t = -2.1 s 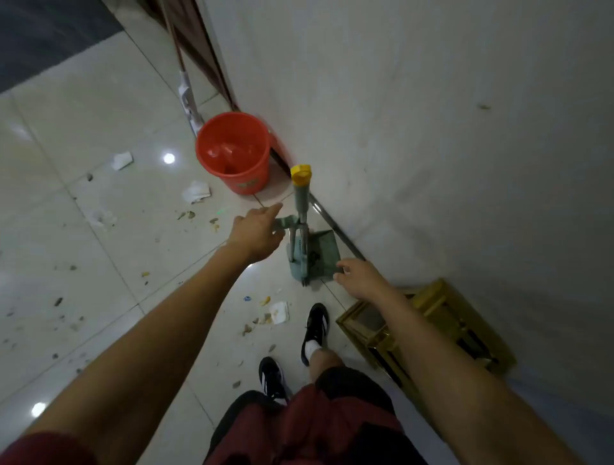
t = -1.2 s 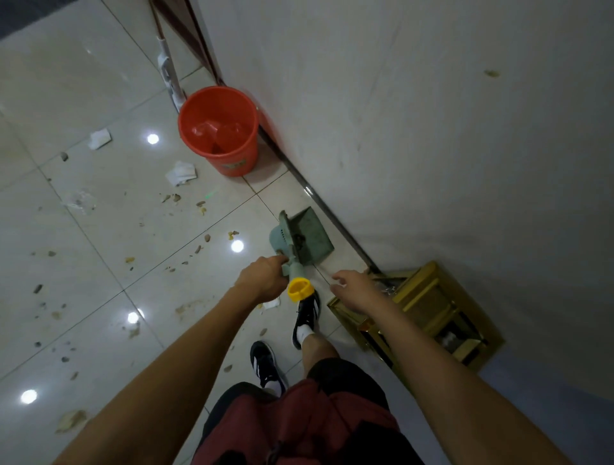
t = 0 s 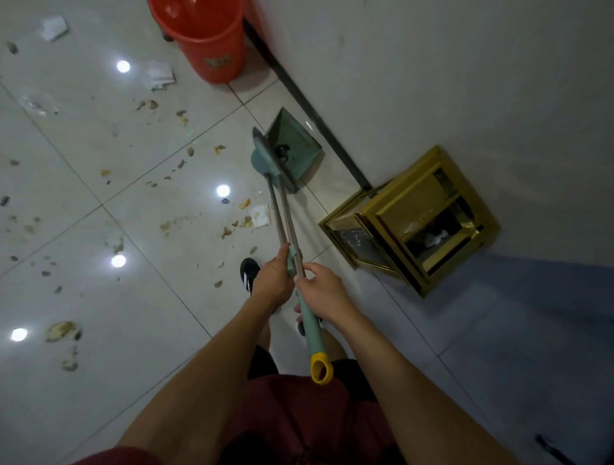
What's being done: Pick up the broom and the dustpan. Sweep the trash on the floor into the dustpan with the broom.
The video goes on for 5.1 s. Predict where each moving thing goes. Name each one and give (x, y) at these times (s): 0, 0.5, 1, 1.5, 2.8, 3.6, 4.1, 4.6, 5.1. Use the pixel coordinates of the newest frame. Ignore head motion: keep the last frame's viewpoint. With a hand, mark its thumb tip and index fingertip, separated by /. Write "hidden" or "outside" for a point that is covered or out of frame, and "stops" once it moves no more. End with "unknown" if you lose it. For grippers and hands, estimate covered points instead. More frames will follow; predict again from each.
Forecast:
green broom with yellow handle tip: (289, 222) (300, 212) (296, 202) (303, 203) (227, 282) (121, 319) (239, 363) (212, 379) (69, 351)
green long-handled dustpan: (287, 151) (294, 148) (271, 144) (245, 165) (110, 291) (30, 340) (95, 384) (89, 392) outside
white paper scrap: (260, 216) (260, 216) (260, 216) hidden (254, 221) (183, 238) (180, 237) (178, 235) (175, 234)
left hand: (292, 276)/(286, 241) (300, 266)/(296, 235) (298, 254)/(295, 233) (259, 237)/(256, 221) (106, 353)/(106, 333) (15, 391)/(23, 374) (73, 434)/(79, 418) (52, 444)/(59, 418) outside
right hand: (296, 276)/(296, 266) (313, 273)/(304, 265) (315, 262)/(313, 247) (336, 261)/(330, 235) (237, 312)/(246, 299) (162, 329)/(154, 334) (258, 384)/(259, 380) (221, 404)/(227, 390) (89, 373)/(98, 361)

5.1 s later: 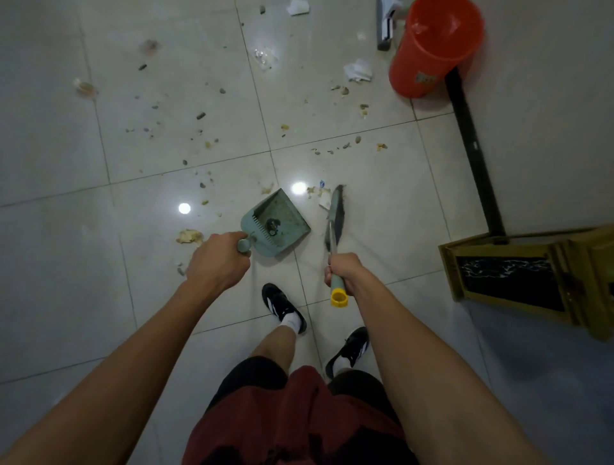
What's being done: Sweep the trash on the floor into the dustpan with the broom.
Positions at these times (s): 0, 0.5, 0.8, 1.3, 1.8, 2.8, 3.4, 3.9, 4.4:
green broom with yellow handle tip: (333, 242) (315, 232) (360, 277) (390, 343) (308, 288) (218, 178) (150, 263) (83, 349) (86, 329)
green long-handled dustpan: (275, 225) (255, 228) (287, 262) (324, 299) (250, 266) (147, 201) (96, 323) (48, 424) (31, 424)
white paper scrap: (325, 199) (278, 165) stops
left hand: (244, 250)/(249, 246) (233, 240)/(228, 243) (262, 270)/(260, 268) (296, 301)/(292, 300) (216, 262)/(210, 269) (112, 233)/(116, 242) (89, 374)/(93, 367) outside/(54, 463) (26, 464)/outside
right hand: (332, 267)/(329, 263) (323, 264)/(316, 259) (363, 311)/(356, 307) (383, 378)/(380, 369) (293, 321)/(296, 318) (239, 206)/(234, 209) (183, 269)/(184, 270) (113, 345)/(112, 346) (122, 314)/(129, 310)

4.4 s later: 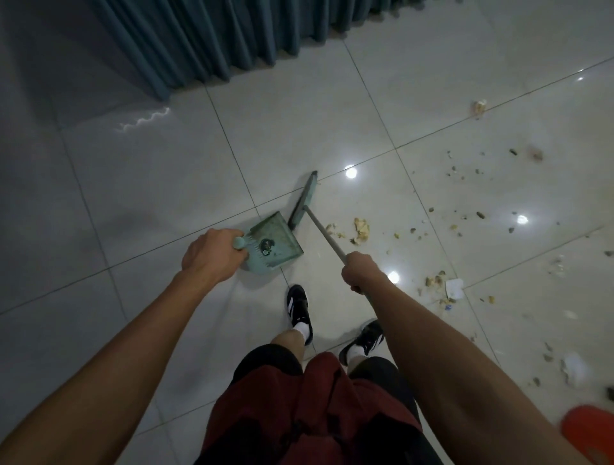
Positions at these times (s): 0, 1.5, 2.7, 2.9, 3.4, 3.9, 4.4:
green broom with yellow handle tip: (329, 238) (533, 333) (479, 179) (504, 206) (559, 264) (593, 219) (563, 96)
green long-handled dustpan: (271, 244) (495, 281) (453, 136) (482, 153) (561, 198) (578, 156) (528, 36)
yellowish fruit peel: (361, 229) (442, 277) hidden hidden (438, 268) stops
left hand: (241, 251)/(236, 255) (470, 265)/(464, 266) (433, 137)/(424, 134) (465, 145)/(455, 141) (546, 176)/(540, 174) (559, 128)/(550, 129) (508, 16)/(505, 18)
right hand: (351, 270)/(350, 269) (545, 374)/(535, 365) (489, 217)/(481, 215) (513, 243)/(505, 240) (554, 304)/(547, 300) (580, 257)/(569, 258) (563, 127)/(550, 134)

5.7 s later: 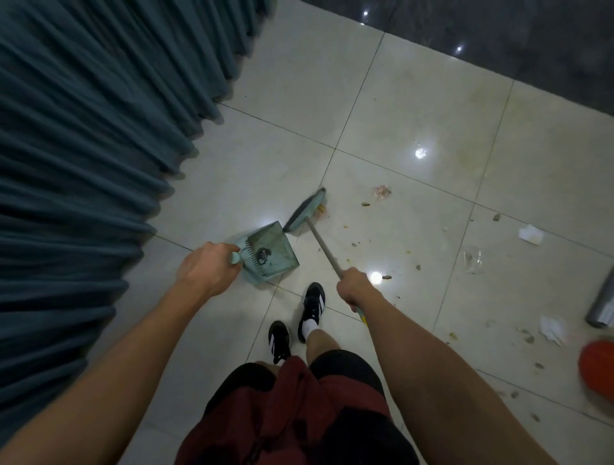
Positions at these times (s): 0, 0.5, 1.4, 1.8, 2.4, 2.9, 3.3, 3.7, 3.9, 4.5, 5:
green broom with yellow handle tip: (326, 250) (347, 323) (460, 430) (455, 357) (400, 203) (405, 213) (415, 287) (433, 370) (449, 395) (481, 304) (532, 225)
green long-handled dustpan: (267, 253) (272, 297) (396, 394) (396, 335) (352, 194) (354, 193) (373, 223) (412, 291) (428, 316) (451, 236) (496, 162)
orange food scrap: (320, 210) (348, 257) (412, 325) (410, 318) (410, 318) (410, 318) (410, 318) hidden hidden hidden hidden
pinkish food scrap: (382, 192) (382, 192) (382, 192) (382, 192) (382, 192) (383, 201) (394, 255) (406, 313) (409, 330) (408, 308) (408, 308)
left hand: (237, 260)/(235, 260) (244, 302)/(243, 299) (362, 377)/(360, 384) (361, 327)/(355, 332) (328, 191)/(326, 195) (333, 181)/(332, 178) (357, 219)/(357, 214) (390, 282)/(391, 278) (412, 304)/(412, 296) (428, 225)/(432, 223) (477, 148)/(474, 152)
right hand: (347, 284)/(346, 283) (364, 373)/(365, 363) outside (463, 411)/(461, 401) (406, 239)/(400, 241) (408, 254)/(405, 254) (417, 334)/(412, 333) (431, 427)/(428, 421) (441, 443)/(439, 438) (473, 348)/(465, 344) (528, 264)/(517, 264)

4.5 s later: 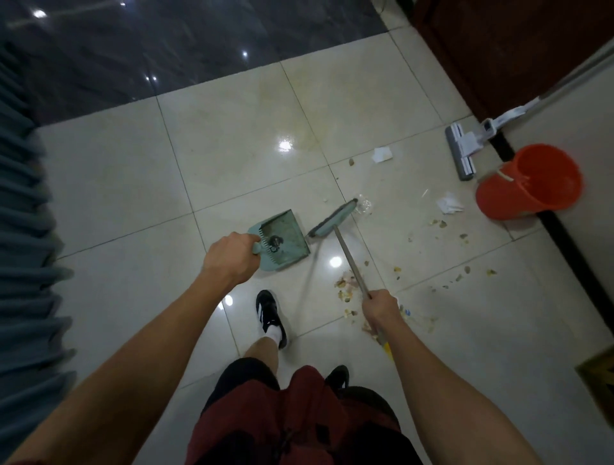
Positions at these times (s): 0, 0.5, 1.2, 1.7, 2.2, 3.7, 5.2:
green broom with yellow handle tip: (352, 263) (336, 178) (360, 134) (342, 182) (360, 248) (397, 150) (423, 144)
green long-handled dustpan: (279, 242) (266, 161) (315, 115) (289, 140) (311, 185) (355, 106) (411, 74)
clear plastic wrapper: (364, 204) (364, 204) (364, 204) (364, 204) (390, 216) hidden (401, 289)
left hand: (253, 250)/(260, 243) (242, 163)/(245, 165) (288, 112)/(290, 113) (260, 135)/(264, 134) (286, 175)/(288, 176) (330, 88)/(328, 90) (396, 51)/(392, 52)
right hand: (369, 302)/(367, 301) (353, 209)/(351, 212) (372, 162)/(369, 167) (349, 212)/(349, 218) (361, 286)/(361, 287) (399, 179)/(396, 184) (411, 166)/(411, 172)

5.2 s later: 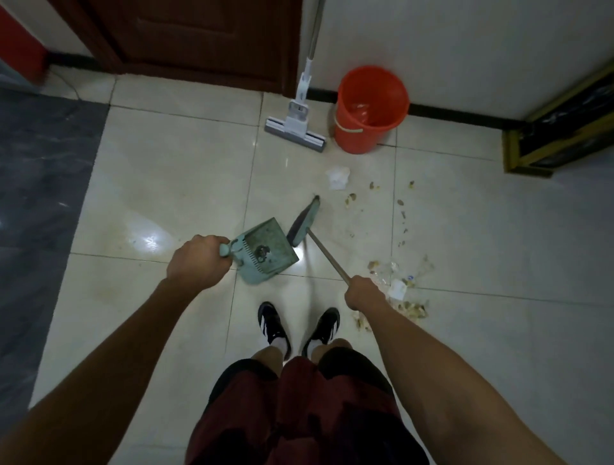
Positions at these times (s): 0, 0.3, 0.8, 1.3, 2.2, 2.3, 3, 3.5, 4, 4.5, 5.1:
green broom with yellow handle tip: (329, 256) (362, 289) (435, 349) (410, 307) (364, 191) (370, 180) (399, 195) (397, 257) (427, 318) (438, 264) (442, 159)
green long-handled dustpan: (265, 251) (302, 274) (373, 328) (357, 303) (325, 194) (334, 181) (352, 169) (352, 198) (382, 271) (401, 234) (404, 138)
crumpled white tissue: (338, 177) (338, 177) (338, 177) (338, 177) (338, 177) (338, 177) (364, 205) (406, 249) (441, 298) hidden hidden
left hand: (228, 255)/(225, 259) (269, 270)/(268, 274) (341, 316)/(341, 311) (322, 294)/(322, 292) (284, 185)/(283, 190) (292, 173)/(292, 177) (322, 148)/(319, 152) (328, 182)/(327, 184) (365, 248)/(363, 245) (381, 219)/(379, 219) (385, 126)/(385, 130)
right hand: (354, 294)/(354, 289) (383, 331)/(381, 324) (444, 399)/(441, 386) (421, 355)/(421, 346) (385, 224)/(384, 222) (392, 214)/(390, 212) (417, 226)/(414, 226) (402, 294)/(402, 292) (421, 362)/(420, 355) (432, 313)/(431, 308) (438, 193)/(436, 196)

